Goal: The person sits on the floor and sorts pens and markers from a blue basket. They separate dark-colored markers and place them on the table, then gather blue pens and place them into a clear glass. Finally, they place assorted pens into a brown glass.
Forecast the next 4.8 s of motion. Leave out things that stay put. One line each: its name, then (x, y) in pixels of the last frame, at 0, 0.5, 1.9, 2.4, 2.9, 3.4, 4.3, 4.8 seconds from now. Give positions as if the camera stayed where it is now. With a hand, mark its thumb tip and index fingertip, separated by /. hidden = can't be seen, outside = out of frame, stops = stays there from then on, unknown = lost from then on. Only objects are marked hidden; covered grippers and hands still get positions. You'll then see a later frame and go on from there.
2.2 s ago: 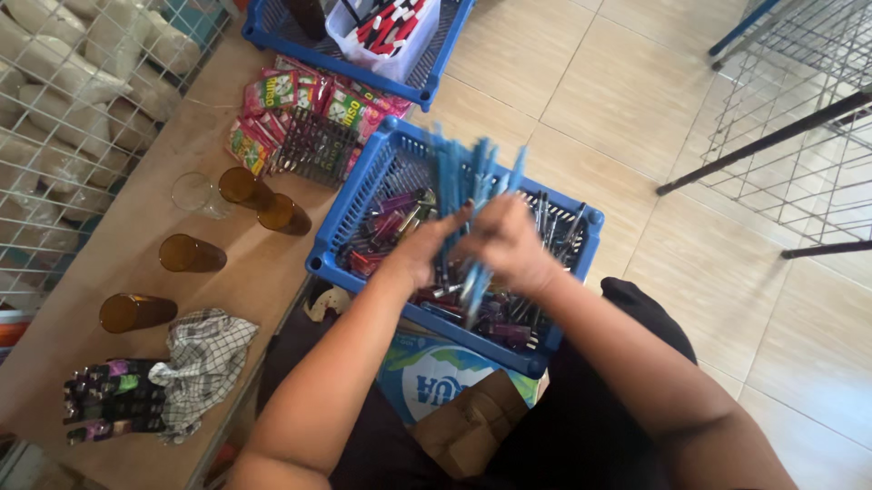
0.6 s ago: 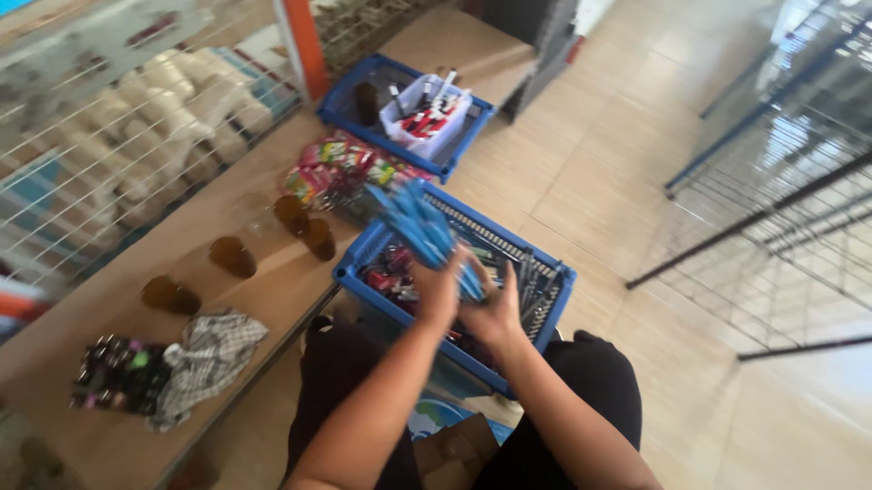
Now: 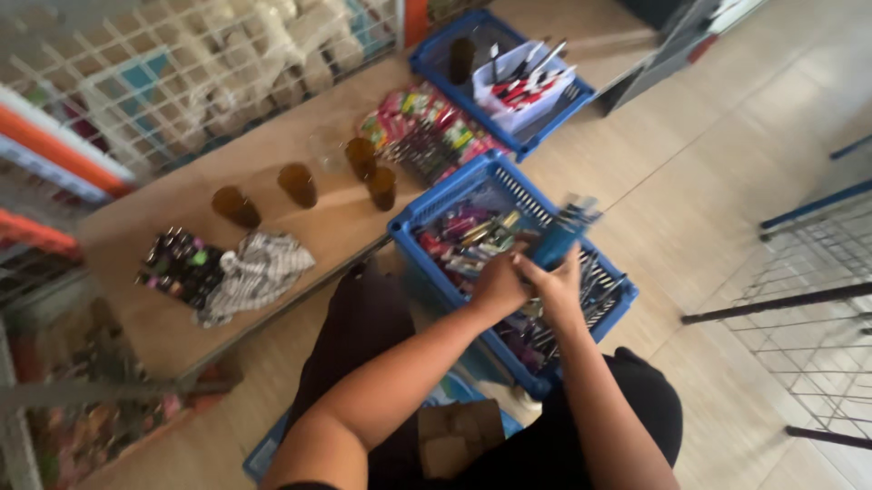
bundle of blue pencils: (559, 238) (602, 240) (540, 270) (551, 284) (552, 281) (694, 221) (526, 292) (522, 311)
clear glass: (328, 154) (328, 154) (332, 116) (523, 236) (540, 228) (533, 234) (485, 237) (496, 235)
left hand: (542, 276)/(535, 249) (539, 304)/(537, 261) (337, 125)/(331, 117) (521, 258)/(523, 252) (553, 254)/(523, 183) (536, 258)/(534, 201) (483, 244)/(508, 210) (500, 260)/(528, 241)
right hand: (522, 254)/(541, 229) (589, 233)/(601, 220) (539, 254)/(523, 241) (548, 261)/(538, 262) (552, 256)/(545, 258) (673, 212)/(694, 193) (510, 296)/(504, 275) (512, 276)/(489, 283)

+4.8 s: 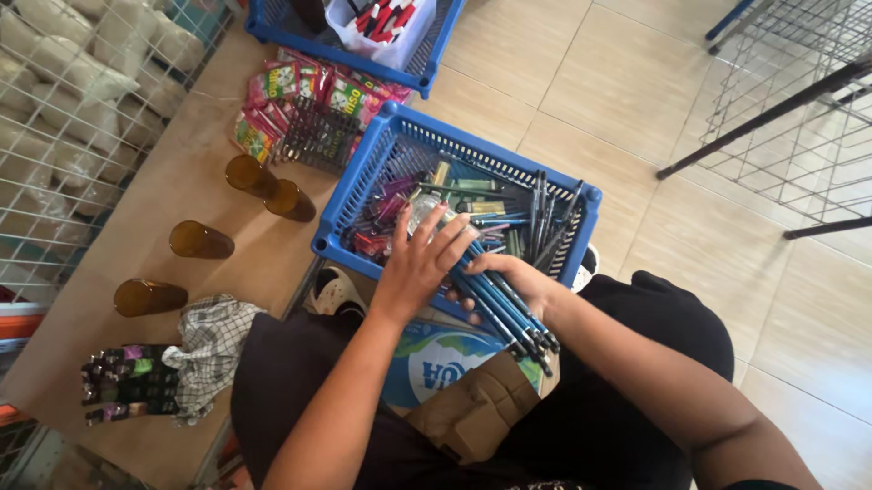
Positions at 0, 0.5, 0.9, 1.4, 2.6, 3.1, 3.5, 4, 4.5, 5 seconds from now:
bundle of blue pencils: (496, 299) (476, 259) (464, 243) (458, 237) (408, 185) (429, 198) (456, 208) (465, 211) (466, 211) (454, 202)
clear glass: (436, 229) (438, 229) (429, 224) (423, 222) (437, 231) (448, 249) (463, 264) (467, 265) (467, 264) (459, 251)
left hand: (451, 255)/(470, 228) (434, 238)/(425, 199) (449, 233)/(418, 193) (433, 228)/(410, 185) (441, 225)/(419, 199) (453, 223)/(436, 198) (477, 239)/(462, 210) (488, 247)/(470, 214) (491, 253)/(468, 214) (482, 242)/(458, 202)
right hand: (470, 267)/(451, 282) (476, 210)/(433, 228) (484, 198)/(431, 219) (479, 203)/(460, 240) (545, 153)/(528, 155) (496, 195)/(487, 174) (509, 199)/(483, 146) (499, 182)/(494, 154) (472, 208)/(462, 194) (469, 210)/(494, 160)

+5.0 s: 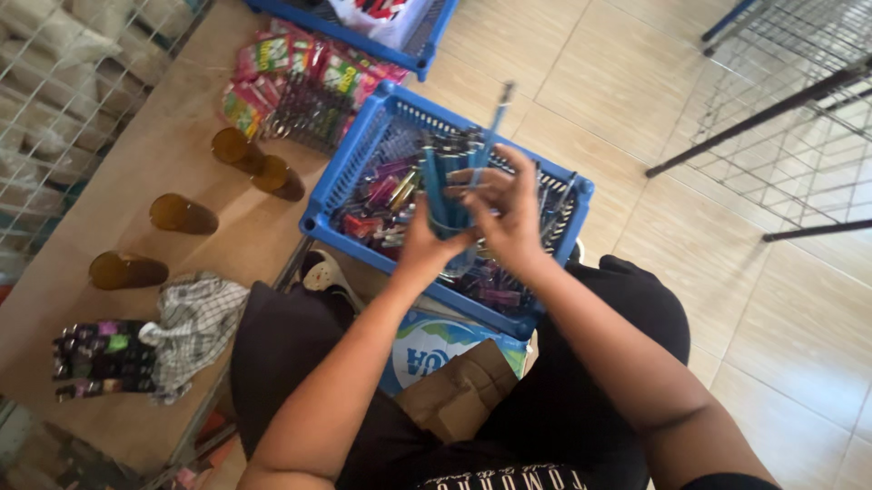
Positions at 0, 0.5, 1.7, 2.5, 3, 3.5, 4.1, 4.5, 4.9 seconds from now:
bundle of blue pencils: (451, 188) (371, 150) (305, 124) (307, 125) (315, 124) (318, 126) stops
clear glass: (454, 238) (395, 203) (351, 192) (351, 192) (356, 192) (360, 195) stops
left hand: (477, 229)/(454, 188) (418, 191)/(373, 156) (365, 165)/(315, 132) (364, 162)/(317, 130) (370, 161)/(324, 130) (374, 160)/(334, 133) stops
right hand: (468, 196)/(496, 146) (537, 147)/(546, 117) (484, 170)/(486, 157) (490, 177)/(492, 168) (468, 181)/(473, 166) (455, 193)/(461, 185) (496, 177)/(495, 177) (501, 174)/(502, 170) (494, 188)/(503, 178)

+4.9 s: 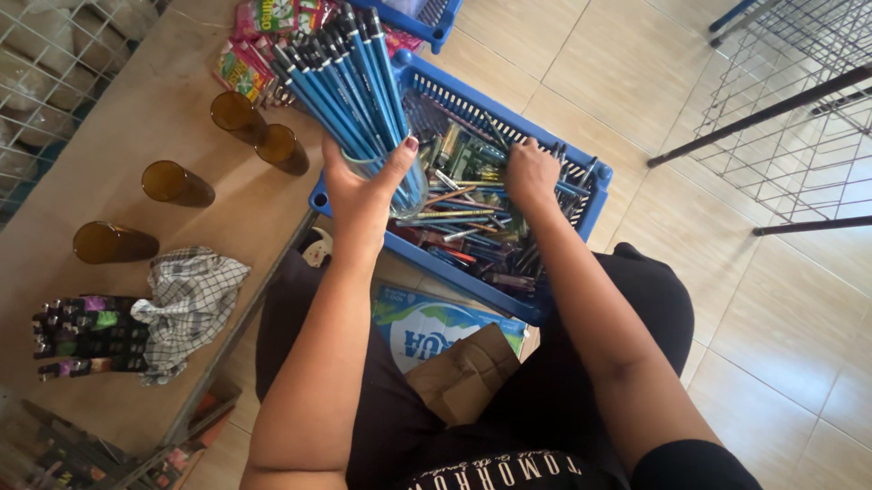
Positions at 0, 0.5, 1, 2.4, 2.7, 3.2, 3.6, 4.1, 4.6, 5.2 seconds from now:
bundle of blue pencils: (354, 102) (362, 102) (390, 106) (389, 115) (385, 115) (386, 115) (392, 118) (435, 124) (509, 152) (507, 147)
clear glass: (391, 181) (396, 181) (417, 182) (414, 184) (410, 184) (414, 187) (418, 189) (444, 194) (505, 202) (501, 198)
small bunch of dark green and blue pencils: (515, 152) (523, 126) (503, 193) (488, 153) (483, 158) (515, 182) (494, 185) (587, 136) (587, 120) (524, 124)
left hand: (409, 143)/(367, 111) (413, 145)/(373, 111) (428, 148)/(390, 117) (429, 144)/(391, 112) (427, 144)/(389, 113) (427, 147)/(393, 117) (431, 147)/(395, 118) (467, 163)/(432, 130) (527, 208)/(489, 168) (527, 197)/(483, 156)
right hand: (511, 170)/(521, 161) (511, 158)/(507, 150) (494, 224)/(490, 217) (474, 165)/(484, 175) (468, 173)/(473, 173) (503, 179)/(498, 182) (477, 207)/(485, 194) (600, 107)/(589, 113) (580, 108)/(598, 82) (500, 159)/(599, 85)

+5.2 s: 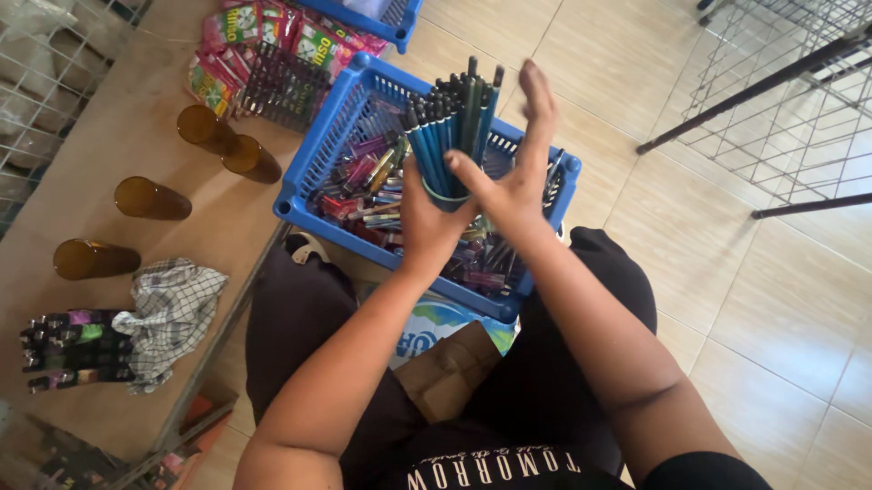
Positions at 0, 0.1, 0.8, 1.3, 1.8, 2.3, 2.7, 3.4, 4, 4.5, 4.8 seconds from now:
bundle of blue pencils: (444, 143) (453, 147) (487, 154) (461, 190) (444, 184) (203, 216) (83, 393) (83, 402) (55, 412) stops
clear glass: (448, 193) (452, 195) (471, 192) (454, 197) (445, 187) (199, 233) (110, 411) (116, 410) (98, 401) stops
small bunch of dark green and blue pencils: (477, 120) (486, 125) (504, 138) (484, 175) (467, 156) hidden hidden hidden hidden hidden hidden
left hand: (486, 191)/(440, 154) (490, 194)/(449, 153) (504, 208)/(437, 135) (490, 208)/(428, 142) (485, 203)/(418, 136) (269, 216)/(148, 198) (141, 378)/(84, 407) (128, 377)/(85, 435) (175, 319)/(95, 355) (233, 142)/(200, 131) (254, 152)/(202, 125)
right hand: (451, 156)/(533, 76) (444, 175)/(533, 64) (456, 170)/(516, 80) (468, 164)/(465, 126) (462, 163)/(459, 131) (505, 114)/(503, 74) (493, 129)/(488, 96) (484, 149)/(480, 123) (450, 158)/(445, 123) (458, 172)/(456, 136) (474, 153)/(473, 120)

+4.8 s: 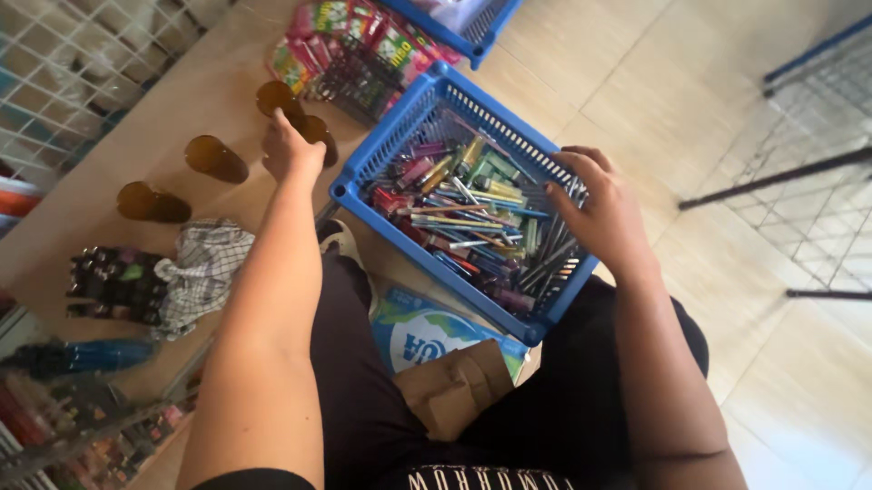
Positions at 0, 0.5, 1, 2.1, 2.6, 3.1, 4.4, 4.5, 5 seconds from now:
brown glass: (319, 140) (320, 142) (310, 110) (390, 121) stops
handful of assorted pens: (463, 218) (463, 218) (463, 218) (478, 223) (504, 204) (476, 191) (466, 205) stops
left hand: (319, 145)/(277, 112) (325, 148)/(294, 117) (338, 117)/(277, 75) (372, 84)/(380, 82) (372, 85)/(382, 83) (379, 87)/(386, 85) stops
right hand: (548, 189)/(553, 157) (521, 205)/(524, 177) (468, 217)/(459, 206) (497, 245)/(494, 233) (500, 206)/(502, 207) (487, 208)/(492, 200) (475, 229)/(487, 195) (477, 230)/(488, 194) (480, 229)/(486, 203)

